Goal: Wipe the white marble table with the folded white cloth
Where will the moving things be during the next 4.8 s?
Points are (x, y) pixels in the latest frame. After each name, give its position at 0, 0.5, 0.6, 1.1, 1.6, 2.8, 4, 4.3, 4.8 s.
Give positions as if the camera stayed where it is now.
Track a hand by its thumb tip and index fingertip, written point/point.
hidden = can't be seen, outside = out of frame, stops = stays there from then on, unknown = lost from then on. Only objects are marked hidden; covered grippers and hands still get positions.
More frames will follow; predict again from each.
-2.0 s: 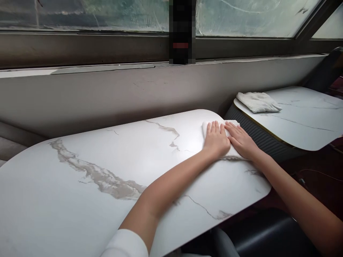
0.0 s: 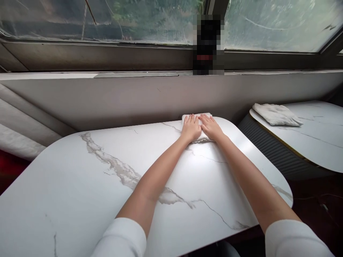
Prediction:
folded white cloth: (199, 128) (208, 167) (210, 182) (195, 200) (168, 134) (151, 221) (133, 153) (110, 220) (102, 196)
left hand: (199, 124)/(196, 117) (210, 162)/(206, 146) (212, 176)/(208, 157) (194, 187)/(194, 167) (165, 127)/(166, 121) (148, 206)/(151, 181) (129, 147)/(132, 136) (104, 208)/(113, 182) (96, 187)/(104, 167)
right hand: (202, 125)/(198, 118) (212, 162)/(207, 147) (213, 175)/(208, 156) (197, 192)/(192, 169) (169, 131)/(168, 122) (149, 214)/(142, 185) (133, 147)/(133, 136) (111, 219)/(110, 184) (97, 190)/(105, 167)

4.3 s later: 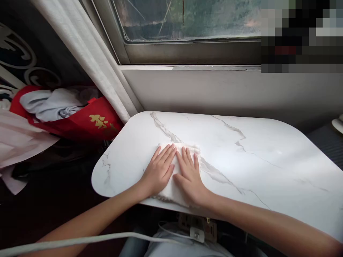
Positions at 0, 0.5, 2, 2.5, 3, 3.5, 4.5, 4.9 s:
folded white cloth: (176, 173) (168, 157) (117, 179) (142, 127) (146, 121) (124, 160) (160, 123) (164, 122)
left hand: (173, 164)/(178, 150) (165, 149)/(169, 138) (110, 172)/(117, 155) (140, 121)/(145, 115) (144, 116)/(149, 111) (120, 153)/(129, 141) (157, 118)/(161, 112) (161, 117)/(164, 111)
right hand: (177, 173)/(175, 150) (168, 151)/(170, 137) (102, 183)/(116, 157) (140, 119)/(145, 114) (141, 113)/(148, 109) (118, 155)/(127, 141) (159, 118)/(161, 111) (163, 117)/(165, 110)

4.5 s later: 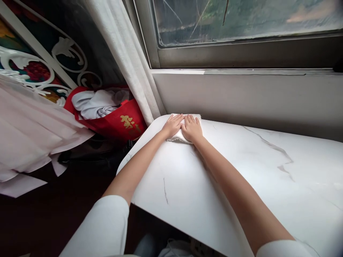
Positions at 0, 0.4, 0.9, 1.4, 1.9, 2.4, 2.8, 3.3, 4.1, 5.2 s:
folded white cloth: (183, 128) (187, 127) (180, 165) (192, 206) (211, 134) (219, 136) (235, 196) (240, 197) (246, 142) (273, 161)
left hand: (180, 123)/(185, 117) (185, 122)/(188, 116) (176, 157)/(181, 145) (189, 195)/(196, 173) (210, 129)/(213, 121) (218, 130)/(219, 123) (235, 187)/(238, 168) (235, 186)/(239, 166) (246, 136)/(244, 127) (277, 153)/(275, 139)
right hand: (183, 124)/(186, 116) (187, 123)/(190, 115) (178, 160)/(181, 145) (192, 200)/(190, 173) (215, 129)/(213, 121) (223, 131)/(221, 122) (236, 190)/(233, 166) (241, 188)/(235, 165) (252, 138)/(247, 128) (283, 153)/(273, 141)

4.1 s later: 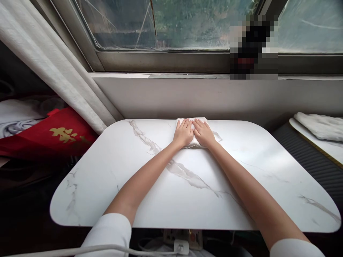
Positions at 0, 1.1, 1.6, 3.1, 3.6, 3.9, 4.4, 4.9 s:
folded white cloth: (193, 133) (211, 143) (213, 128) (238, 147) (242, 130) (246, 131) (286, 169) (284, 211)
left hand: (191, 128)/(191, 121) (211, 136)/(210, 127) (212, 123)/(213, 116) (240, 141)/(235, 131) (244, 124)/(239, 117) (248, 126)/(242, 119) (292, 165)/(284, 150) (293, 209)/(284, 181)
right hand: (195, 129)/(192, 121) (214, 136)/(209, 128) (217, 123)/(214, 117) (241, 138)/(235, 130) (246, 123)/(238, 118) (250, 125)/(243, 119) (293, 163)/(284, 150) (294, 203)/(283, 180)

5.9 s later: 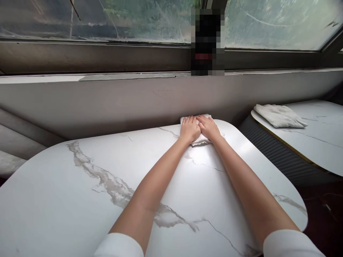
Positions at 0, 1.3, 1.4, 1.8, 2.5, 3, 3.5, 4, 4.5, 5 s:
folded white cloth: (198, 131) outside (176, 231) (161, 145) (150, 172) outside (121, 156) (119, 144) (83, 223) outside
left hand: (197, 123)/(195, 117) (182, 244)/(182, 204) (174, 215)/(174, 185) (156, 136)/(160, 129) (147, 160)/(150, 147) outside/(125, 222) (114, 149)/(121, 138) (112, 138)/(118, 129) (73, 210)/(88, 182) outside/(37, 231)
right hand: (200, 123)/(195, 118) (187, 242)/(176, 209) (177, 221)/(168, 189) (159, 142)/(161, 129) (149, 164)/(149, 147) outside/(118, 227) (119, 150)/(121, 136) (114, 140)/(117, 128) (70, 222)/(82, 186) outside/(19, 245)

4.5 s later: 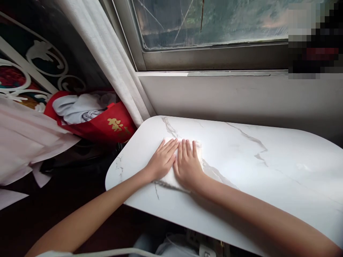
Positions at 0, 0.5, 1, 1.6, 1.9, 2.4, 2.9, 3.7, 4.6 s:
folded white cloth: (178, 165) (157, 185) (166, 132) (153, 131) (138, 155) (132, 175) (157, 131) (163, 156) (177, 142)
left hand: (174, 154)/(180, 143) (153, 171)/(160, 157) (163, 125)/(168, 119) (149, 126)/(155, 119) (134, 148)/(142, 137) (126, 165)/(134, 151) (153, 125)/(159, 119) (157, 148)/(165, 137) (173, 136)/(177, 127)
right hand: (175, 160)/(178, 144) (151, 182)/(155, 158) (167, 125)/(169, 118) (151, 126)/(156, 118) (135, 149)/(142, 136) (124, 170)/(133, 151) (156, 126)/(160, 118) (160, 149)/(163, 136) (176, 137)/(178, 126)

